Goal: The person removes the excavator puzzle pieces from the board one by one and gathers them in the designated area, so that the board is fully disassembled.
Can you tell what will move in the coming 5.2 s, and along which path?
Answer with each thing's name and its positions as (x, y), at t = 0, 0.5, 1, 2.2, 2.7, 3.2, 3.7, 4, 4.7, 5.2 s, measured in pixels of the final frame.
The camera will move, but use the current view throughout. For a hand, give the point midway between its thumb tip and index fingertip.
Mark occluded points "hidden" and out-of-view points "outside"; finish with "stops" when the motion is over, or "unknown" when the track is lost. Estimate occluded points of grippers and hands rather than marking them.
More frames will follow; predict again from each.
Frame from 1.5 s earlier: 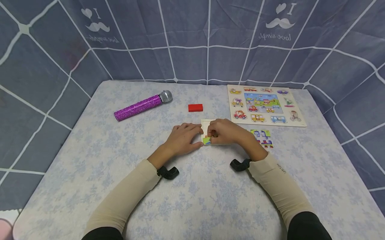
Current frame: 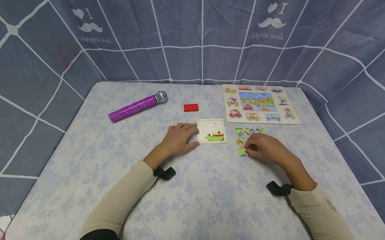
green edge puzzle piece with dark markings: (210, 137) (210, 137) (211, 138) (210, 134) (242, 125) (255, 152) (255, 152) (254, 153) (251, 155) (251, 155)
right hand: (245, 152) (237, 138) (209, 139) (211, 133) (244, 129) (255, 154) (255, 153) (257, 153) (236, 142) (216, 139)

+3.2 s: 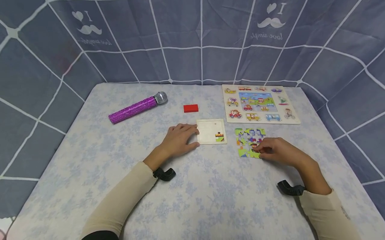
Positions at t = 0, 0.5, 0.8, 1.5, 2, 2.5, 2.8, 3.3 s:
right hand: (255, 154) (255, 153) (257, 153) (236, 142) (216, 140) stops

